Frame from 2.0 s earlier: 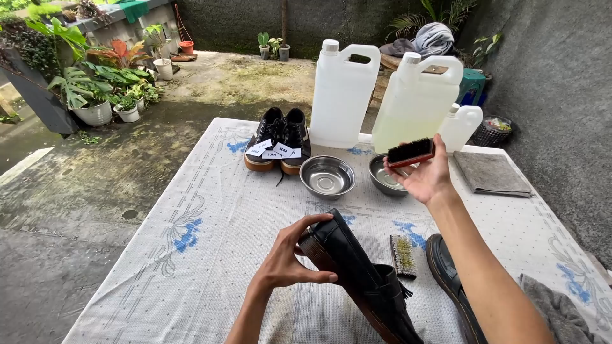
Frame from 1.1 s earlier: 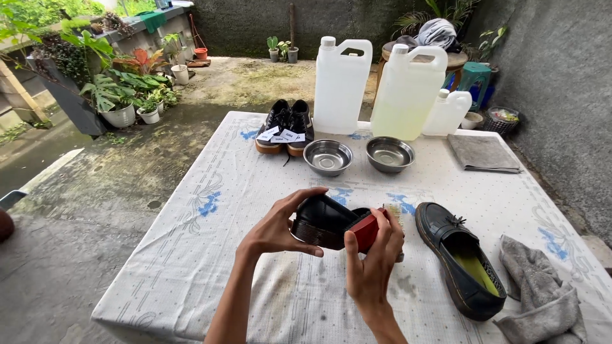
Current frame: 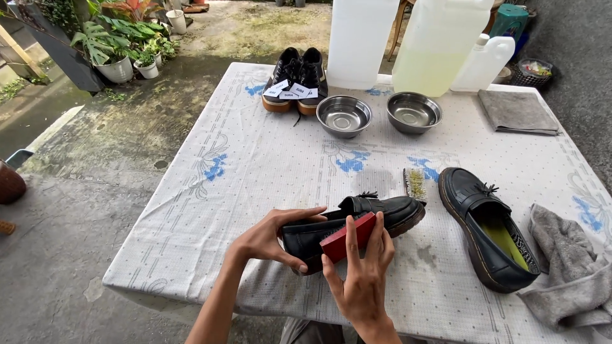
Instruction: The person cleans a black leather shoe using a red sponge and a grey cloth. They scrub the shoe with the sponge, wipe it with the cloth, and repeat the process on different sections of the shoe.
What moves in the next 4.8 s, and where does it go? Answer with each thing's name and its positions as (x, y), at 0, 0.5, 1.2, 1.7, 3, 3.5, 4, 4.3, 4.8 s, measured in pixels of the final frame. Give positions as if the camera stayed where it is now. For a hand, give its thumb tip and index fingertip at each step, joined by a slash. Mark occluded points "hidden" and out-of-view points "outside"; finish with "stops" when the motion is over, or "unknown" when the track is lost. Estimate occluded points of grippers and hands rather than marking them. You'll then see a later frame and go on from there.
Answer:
black leather tassel loafer: (348, 229) (342, 226) stops
red shoe brush with black bristles: (348, 236) (360, 225) (341, 239) (378, 202) (354, 221) (377, 194) (361, 211) (361, 208) (383, 188)
left hand: (306, 273)/(326, 208) (296, 254)/(332, 180) (311, 259)/(362, 194) (315, 262)/(363, 193) (310, 260)/(352, 187) (310, 258)/(353, 190) (309, 258)/(352, 185) (310, 259)/(351, 186) (315, 263)/(349, 180)
right hand: (325, 257)/(351, 219) (337, 252)/(363, 210) (328, 274)/(339, 226) (355, 218)/(381, 184) (334, 244)/(352, 209) (354, 215)/(374, 178) (344, 240)/(355, 200) (342, 238)/(353, 200) (363, 207)/(380, 172)

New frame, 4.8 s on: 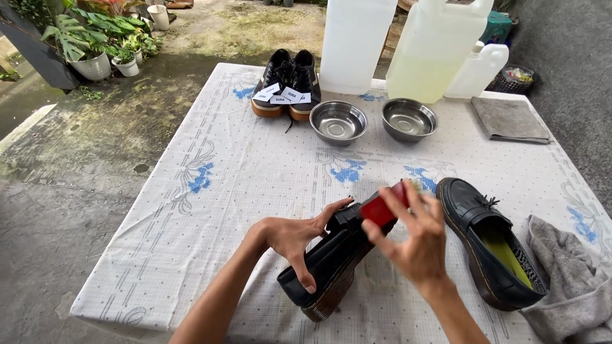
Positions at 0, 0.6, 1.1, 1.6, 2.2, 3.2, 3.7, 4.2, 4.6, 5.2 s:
black leather tassel loafer: (338, 247) (341, 253) (344, 250) (337, 250) (335, 248) (343, 254) (349, 260) (360, 271) (359, 272) (355, 238)
red shoe brush with black bristles: (385, 205) (361, 224) (337, 253) (392, 208) (383, 214) (395, 203) (392, 239) (406, 267) (409, 267) (406, 235)
left hand: (315, 291)/(348, 195) (318, 294)/(348, 202) (316, 292)/(354, 202) (314, 292)/(350, 201) (311, 292)/(334, 227) (319, 296)/(356, 206) (323, 296)/(360, 215) (327, 315)/(377, 251) (322, 318)/(334, 281) (314, 249)/(324, 220)
right hand: (365, 226)/(383, 188) (336, 246)/(356, 203) (320, 283)/(332, 236) (371, 230)/(391, 193) (362, 238)/(384, 202) (376, 220)/(394, 185) (375, 264)/(393, 224) (387, 293)/(408, 253) (391, 290)/(413, 252) (384, 255)/(411, 216)

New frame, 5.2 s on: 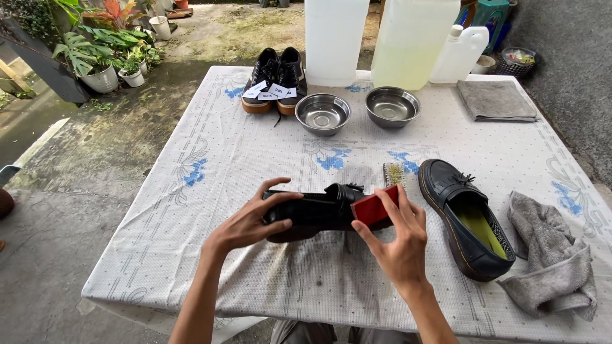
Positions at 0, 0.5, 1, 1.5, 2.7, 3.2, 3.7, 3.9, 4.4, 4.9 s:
black leather tassel loafer: (330, 213) (321, 200) (321, 198) (324, 199) (324, 200) (323, 204) (325, 203) (325, 204) (321, 195) (324, 196)
red shoe brush with black bristles: (375, 206) (356, 189) (348, 200) (395, 186) (395, 187) (374, 188) (389, 184) (357, 193) (354, 190) (343, 189)
left hand: (291, 223)/(301, 198) (288, 222)/(293, 189) (286, 223)/(289, 188) (286, 226)/(290, 190) (290, 231)/(288, 190) (289, 233)/(288, 191) (289, 231)/(288, 191) (287, 224)/(290, 190) (287, 215)/(283, 179) (297, 229)/(283, 177)
right hand: (355, 226)/(380, 189) (329, 204)/(360, 169) (319, 216)/(352, 184) (374, 191)/(402, 175) (369, 196)/(397, 173) (353, 200)/(373, 176) (361, 190)/(389, 173) (332, 207)/(365, 176) (324, 198)/(359, 173) (312, 195)/(351, 175)

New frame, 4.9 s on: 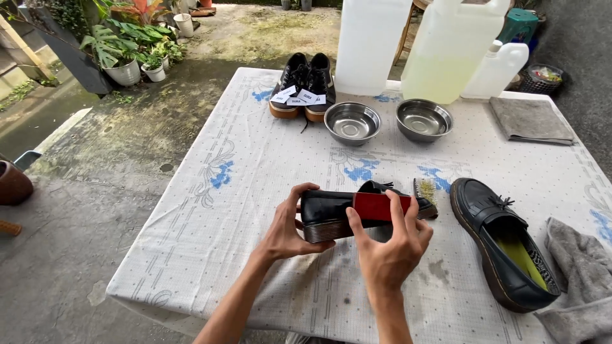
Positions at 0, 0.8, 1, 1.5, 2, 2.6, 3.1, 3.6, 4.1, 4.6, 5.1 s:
black leather tassel loafer: (361, 212) (364, 217) (366, 218) (367, 223) (366, 222) (370, 221) (368, 223) (370, 222) (372, 223) (373, 220) (369, 216)
red shoe brush with black bristles: (382, 207) (378, 209) (345, 220) (369, 204) (336, 220) (346, 209) (385, 207) (352, 210) (367, 212) (357, 213) (373, 218)
left hand: (331, 245)/(318, 189) (330, 258)/(327, 194) (325, 250)/(329, 195) (333, 255)/(328, 199) (332, 256)/(327, 202) (330, 258)/(322, 203) (335, 259)/(323, 207) (334, 256)/(326, 203) (336, 258)/(328, 205) (336, 257)/(327, 205) (333, 249)/(321, 201)
right hand: (349, 211)/(391, 193) (345, 215)/(388, 192) (316, 234)/(357, 200) (335, 213)/(378, 188) (305, 233)/(345, 203) (310, 219)/(355, 194) (350, 208)/(394, 193) (319, 217)/(366, 191) (330, 218)/(377, 195) (323, 219)/(368, 194) (339, 227)/(379, 202)

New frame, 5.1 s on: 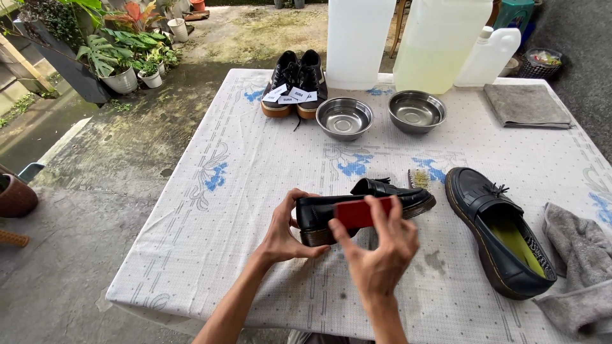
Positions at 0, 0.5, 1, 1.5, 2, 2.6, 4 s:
red shoe brush with black bristles: (363, 213) (379, 209) (413, 201) (394, 201) (369, 205) (398, 192) (421, 257)
left hand: (325, 246)/(311, 199) (326, 245)/(309, 199) (323, 240)/(307, 199) (323, 243)/(309, 199) (323, 241)/(308, 199) (323, 246)/(308, 199) (317, 237)/(316, 193)
right hand: (330, 223)/(369, 197) (343, 218)/(382, 191) (375, 207)/(414, 182) (355, 207)/(396, 185) (332, 217)/(367, 192) (362, 195)/(397, 178) (413, 277)/(423, 256)

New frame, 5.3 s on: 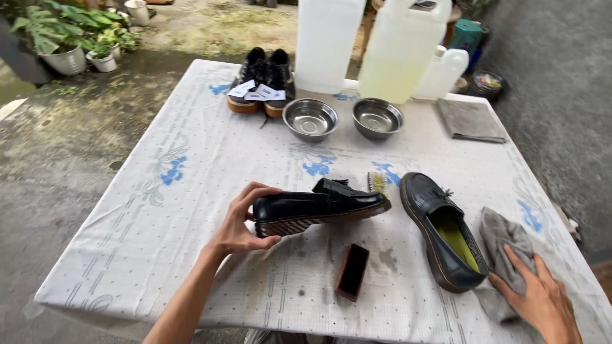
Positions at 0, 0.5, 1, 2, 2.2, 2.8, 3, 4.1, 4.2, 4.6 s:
black leather tassel loafer: (319, 207) (315, 204) (310, 203) (307, 209) (306, 210) (312, 203) (314, 205) stops
crumpled grey cloth: (510, 261) (468, 224) (288, 205) (301, 202) (309, 198) (325, 198) (320, 198) (284, 206) (299, 206) (327, 202)
left hand: (279, 238)/(281, 194) (276, 238)/(278, 191) (273, 238)/(269, 185) (275, 241)/(270, 191) (274, 241)/(276, 195) (276, 234)/(274, 190) stops
right hand: (491, 272)/(509, 245) (473, 256)/(491, 225) (284, 238)/(290, 206) (329, 222)/(294, 201) (336, 230)/(308, 198) (329, 227)/(324, 202) (325, 226)/(316, 198) (280, 232)/(279, 196) (291, 223)/(292, 195) (322, 219)/(334, 200)

